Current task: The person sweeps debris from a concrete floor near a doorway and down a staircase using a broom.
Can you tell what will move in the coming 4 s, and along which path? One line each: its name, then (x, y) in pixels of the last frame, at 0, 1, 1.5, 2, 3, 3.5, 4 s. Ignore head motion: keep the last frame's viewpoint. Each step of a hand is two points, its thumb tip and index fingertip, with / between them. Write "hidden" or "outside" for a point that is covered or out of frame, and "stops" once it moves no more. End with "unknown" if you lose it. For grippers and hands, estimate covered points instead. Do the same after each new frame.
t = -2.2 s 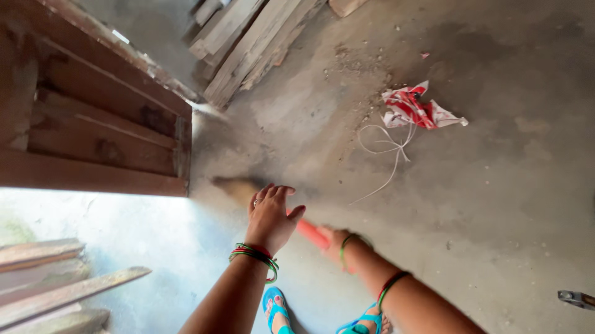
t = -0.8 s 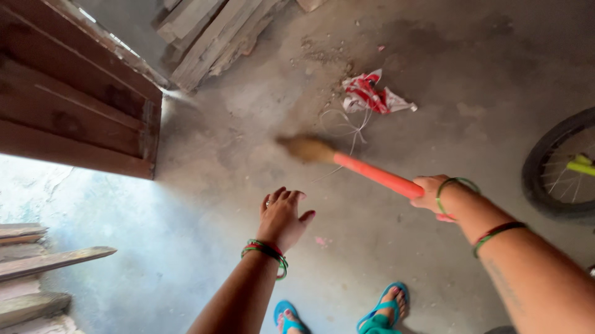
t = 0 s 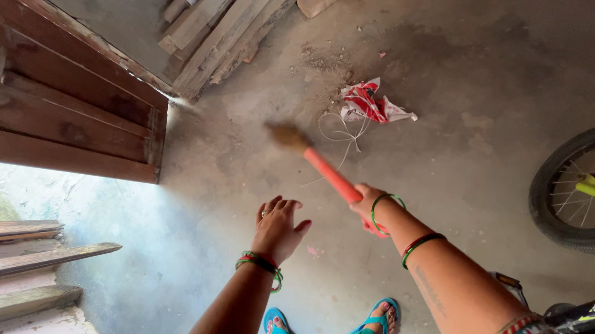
grass broom with orange handle: (325, 170) (391, 147) (354, 158) (343, 105) (326, 80) (367, 93) (374, 79)
red and white plastic bag: (372, 103) (372, 103) (372, 103) (372, 103) (342, 26) outside outside
looped white string: (342, 134) (342, 134) (342, 134) (342, 134) (336, 97) (391, 93) (391, 93)
left hand: (308, 223)/(297, 206) (346, 213)/(336, 195) (350, 190)/(341, 173) (306, 161)/(301, 147) (245, 137)/(241, 126) (267, 121)/(266, 110) (260, 119)/(259, 108)
right hand: (351, 206)/(350, 194) (445, 189)/(445, 180) (400, 202)/(399, 194) (363, 149)/(369, 150) (301, 115)/(315, 111) (329, 121)/(341, 123) (357, 121)/(368, 118)

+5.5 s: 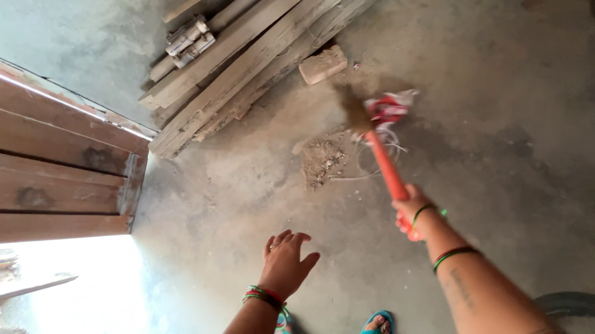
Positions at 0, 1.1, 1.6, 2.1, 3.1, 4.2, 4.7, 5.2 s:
grass broom with orange handle: (380, 156) (341, 238) (407, 172) (488, 125) (446, 176) (441, 154) (317, 181) (311, 149)
red and white plastic bag: (388, 109) (419, 101) (419, 101) (482, 84) (473, 89) stops
pile of dirt and grit: (324, 158) (324, 158) (344, 145) (412, 73) stops
left hand: (316, 256)/(307, 239) (322, 204)/(310, 183) (376, 211)/(363, 192) (410, 188)/(398, 170) (406, 197)/(393, 176) (394, 204)/(381, 184) (381, 191)/(370, 172) (310, 172)/(303, 155)
right hand: (394, 203)/(397, 196) (411, 278)/(397, 251) (459, 224)/(457, 202) (502, 166)/(501, 164) (513, 226)/(500, 199) (463, 202)/(460, 193) (392, 232)/(372, 203) (329, 189)/(331, 178)

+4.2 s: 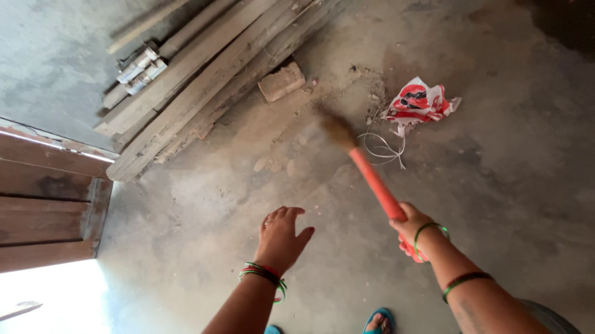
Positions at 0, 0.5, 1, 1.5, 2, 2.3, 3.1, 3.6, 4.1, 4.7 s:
grass broom with orange handle: (368, 174) (244, 209) (244, 174) (224, 139) (223, 148) (223, 165) (218, 169) (281, 148) (293, 167) (376, 113)
pile of dirt and grit: (364, 93) (364, 93) (364, 93) (364, 93) (364, 93) (364, 93) (364, 93) (364, 93) (364, 93) (379, 86)
left hand: (311, 230)/(301, 210) (299, 218)/(291, 199) (234, 201)/(229, 184) (203, 191)/(198, 176) (204, 188)/(198, 173) (208, 192)/(202, 178) (188, 200)/(183, 187) (244, 177)/(241, 164) (283, 167)/(279, 151) (335, 148)/(329, 134)
right hand: (387, 222)/(388, 211) (311, 257)/(298, 227) (259, 214)/(265, 202) (231, 168)/(239, 163) (225, 174)/(235, 170) (230, 208)/(243, 195) (235, 202)/(244, 190) (284, 196)/(296, 187) (321, 207)/(323, 197) (384, 151)/(391, 148)

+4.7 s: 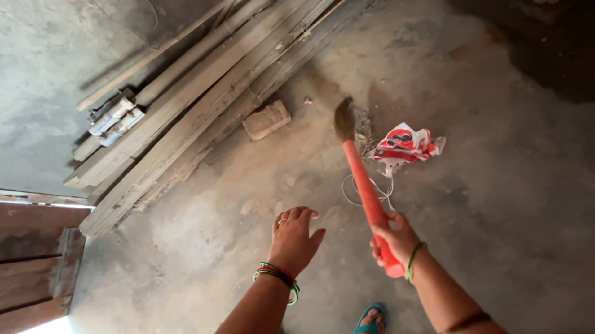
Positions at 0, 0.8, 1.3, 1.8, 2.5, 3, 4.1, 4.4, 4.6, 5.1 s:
grass broom with orange handle: (363, 184) (351, 173) (362, 146) (330, 111) (339, 95) (365, 105) (476, 125) (470, 96) (478, 78) (387, 140)
red and white plastic bag: (405, 147) (405, 147) (405, 147) (405, 147) (405, 147) (405, 147) (416, 135) (415, 122) (430, 101) (436, 95)
looped white string: (368, 191) (368, 191) (368, 191) (368, 191) (368, 191) (368, 191) (402, 146) (401, 115) (409, 87) (339, 120)
pile of dirt and grit: (363, 130) (359, 126) (359, 126) (359, 126) (359, 126) (359, 126) (365, 114) (349, 111) (386, 60) (386, 60)
left hand: (322, 232)/(315, 214) (308, 220)/(301, 204) (322, 189)/(315, 172) (302, 146)/(297, 130) (291, 135)/(287, 123) (331, 143)/(326, 130) (495, 153)/(484, 137) (463, 155)/(454, 142) (447, 152)/(437, 138) (436, 154)/(426, 139)
right hand: (372, 228)/(379, 219) (359, 215)/(365, 204) (372, 190)/(377, 180) (348, 149)/(350, 143) (336, 130)/(343, 126) (371, 143)/(375, 139) (546, 158)/(540, 155) (514, 135)/(513, 129) (500, 118)/(501, 120) (454, 176)/(447, 161)

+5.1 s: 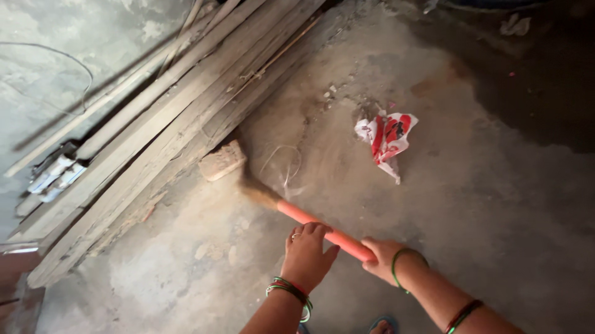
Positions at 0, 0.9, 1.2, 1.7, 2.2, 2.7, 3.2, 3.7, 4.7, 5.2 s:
grass broom with orange handle: (302, 217) (387, 158) (368, 153) (216, 253) outside (250, 242) (267, 234) (249, 271) (303, 226) (308, 272)
looped white string: (284, 169) (353, 109) stops
left hand: (335, 248)/(329, 228) (338, 252)/(332, 234) (342, 254)/(336, 234) (266, 285)/(256, 265) outside (253, 307)/(241, 295) (290, 258)/(289, 257) (279, 280)/(277, 282) (341, 233)/(339, 241) (352, 271)/(348, 280)
right hand: (363, 263)/(362, 242) (405, 208)/(405, 196) (389, 202)/(389, 191) (285, 282)/(275, 245) outside (289, 261)/(294, 257) (300, 264)/(296, 255) (283, 272)/(278, 282) (339, 232)/(334, 240) (353, 274)/(348, 274)

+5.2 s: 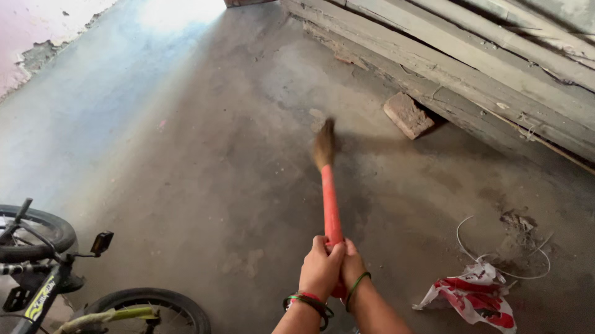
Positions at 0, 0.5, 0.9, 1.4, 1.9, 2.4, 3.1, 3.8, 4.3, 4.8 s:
grass broom with orange handle: (330, 202) (358, 234) (347, 274) (428, 289) (527, 285) outside outside outside outside outside
looped white string: (503, 251) (503, 251) (503, 251) (503, 251) (503, 251) (503, 251) (503, 251) (503, 251) outside outside
pile of dirt and grit: (517, 232) (517, 232) (517, 232) (517, 232) (517, 232) (517, 232) (517, 232) (517, 232) outside outside
left hand: (342, 243)/(328, 241) (351, 280)/(342, 268) (363, 324)/(349, 315) outside outside outside outside outside outside outside
right hand: (333, 246)/(330, 241) (347, 275)/(345, 271) (360, 313)/(350, 306) outside/(419, 321) outside/(535, 321) outside outside outside outside outside

